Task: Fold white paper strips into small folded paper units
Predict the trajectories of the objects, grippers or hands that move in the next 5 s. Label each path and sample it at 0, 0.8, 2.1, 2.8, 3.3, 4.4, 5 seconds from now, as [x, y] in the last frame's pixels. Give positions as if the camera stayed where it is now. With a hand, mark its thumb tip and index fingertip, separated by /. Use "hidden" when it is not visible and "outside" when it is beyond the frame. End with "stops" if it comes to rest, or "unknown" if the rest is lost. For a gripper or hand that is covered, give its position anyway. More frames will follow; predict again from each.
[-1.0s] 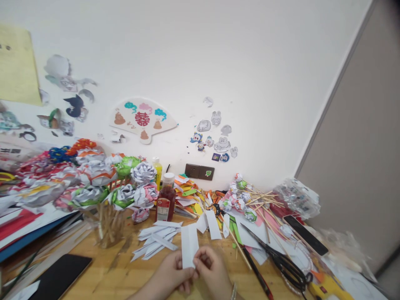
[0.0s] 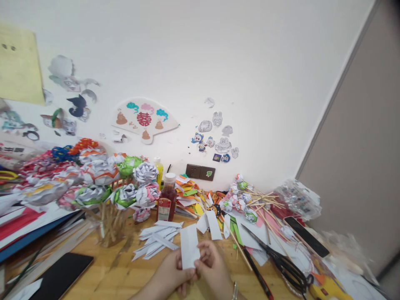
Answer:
white folded paper strip: [189, 247] [188, 259] [189, 274] [193, 276] [195, 279] [198, 283] [198, 284]
left hand: [199, 270]/[196, 263] [192, 249]/[189, 255] [193, 255]/[185, 264] [193, 254]/[186, 264] [191, 249]/[187, 261] [195, 256]/[190, 267] [195, 258]/[190, 268]
right hand: [194, 262]/[198, 249] [199, 259]/[200, 245] [196, 259]/[195, 262] [197, 260]/[193, 255] [198, 262]/[189, 255] [195, 261]/[193, 263] [196, 262]/[194, 265]

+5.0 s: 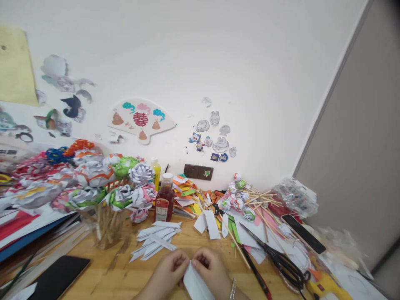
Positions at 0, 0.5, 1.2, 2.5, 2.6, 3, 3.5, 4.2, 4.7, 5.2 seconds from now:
white folded paper strip: [196, 283] [196, 285] [195, 282] [191, 245] [186, 242] [187, 242] [192, 248] [190, 242] stops
left hand: [193, 258]/[188, 268] [193, 260]/[186, 271] [195, 262]/[183, 271] [193, 258]/[193, 267] [190, 252]/[190, 260] [188, 251]/[188, 260] [197, 261]/[195, 274] [193, 254]/[192, 264] [195, 257]/[195, 268] [194, 255]/[194, 268]
right hand: [194, 262]/[192, 265] [192, 262]/[192, 267] [195, 261]/[193, 255] [194, 258]/[191, 250] [194, 262]/[191, 250] [194, 263]/[191, 259] [193, 260]/[197, 261] [194, 260]/[194, 261] [193, 259]/[195, 256] [195, 256]/[196, 257]

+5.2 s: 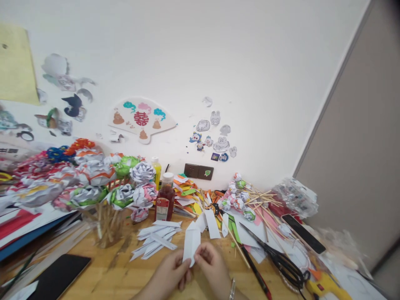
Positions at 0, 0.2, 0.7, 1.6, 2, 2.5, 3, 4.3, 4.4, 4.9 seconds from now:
white folded paper strip: [192, 242] [191, 244] [191, 245] [190, 247] [189, 246] [191, 243] [192, 246] [196, 274] [196, 274] [196, 279]
left hand: [195, 254]/[194, 267] [197, 257]/[196, 268] [198, 259]/[196, 267] [199, 264]/[197, 268] [198, 263]/[194, 270] [188, 255]/[186, 263] [183, 246]/[182, 249] [194, 256]/[187, 267] stops
right hand: [195, 255]/[197, 256] [195, 255]/[197, 256] [196, 258]/[195, 258] [196, 261]/[195, 254] [198, 254]/[195, 246] [202, 249]/[202, 239] [206, 246]/[205, 247] [196, 255]/[195, 251] [196, 255]/[195, 254] [197, 258]/[193, 260]

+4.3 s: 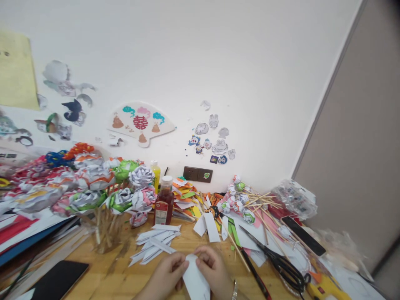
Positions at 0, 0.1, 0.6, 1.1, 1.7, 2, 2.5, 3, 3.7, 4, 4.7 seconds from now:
white folded paper strip: [196, 279] [196, 279] [195, 284] [195, 285] [196, 286] [195, 287] [194, 288] [193, 285] [191, 275] [187, 254] [189, 259]
left hand: [193, 260]/[187, 271] [191, 259]/[187, 271] [192, 258]/[186, 273] [193, 262]/[188, 277] [193, 264]/[187, 279] [194, 264]/[186, 280] [196, 266]/[185, 279] [194, 267]/[185, 275] [187, 252]/[182, 264] [181, 243]/[175, 254] [185, 249]/[186, 247]
right hand: [195, 259]/[195, 255] [196, 259]/[195, 259] [196, 263]/[192, 264] [193, 262]/[194, 270] [194, 262]/[193, 271] [194, 264]/[190, 261] [193, 268]/[189, 257] [195, 265]/[192, 256] [198, 257]/[195, 250] [199, 252]/[197, 253] [200, 250]/[200, 249]

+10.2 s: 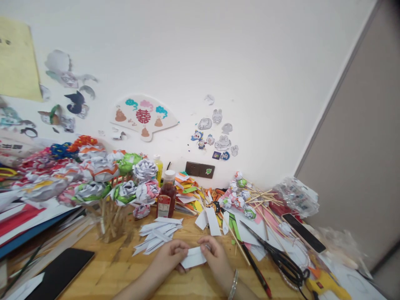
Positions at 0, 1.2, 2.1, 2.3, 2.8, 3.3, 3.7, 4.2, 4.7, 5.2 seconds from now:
white folded paper strip: [194, 257] [194, 258] [194, 258] [195, 258] [194, 262] [195, 259] [194, 260] [194, 259] [194, 264] [191, 270]
left hand: [193, 248]/[191, 252] [192, 251]/[193, 252] [189, 254]/[197, 250] [189, 257]/[198, 252] [192, 255]/[197, 258] [191, 253]/[197, 254] [190, 252]/[195, 254] [190, 252]/[192, 251] [194, 260]/[196, 258] [194, 263]/[195, 265]

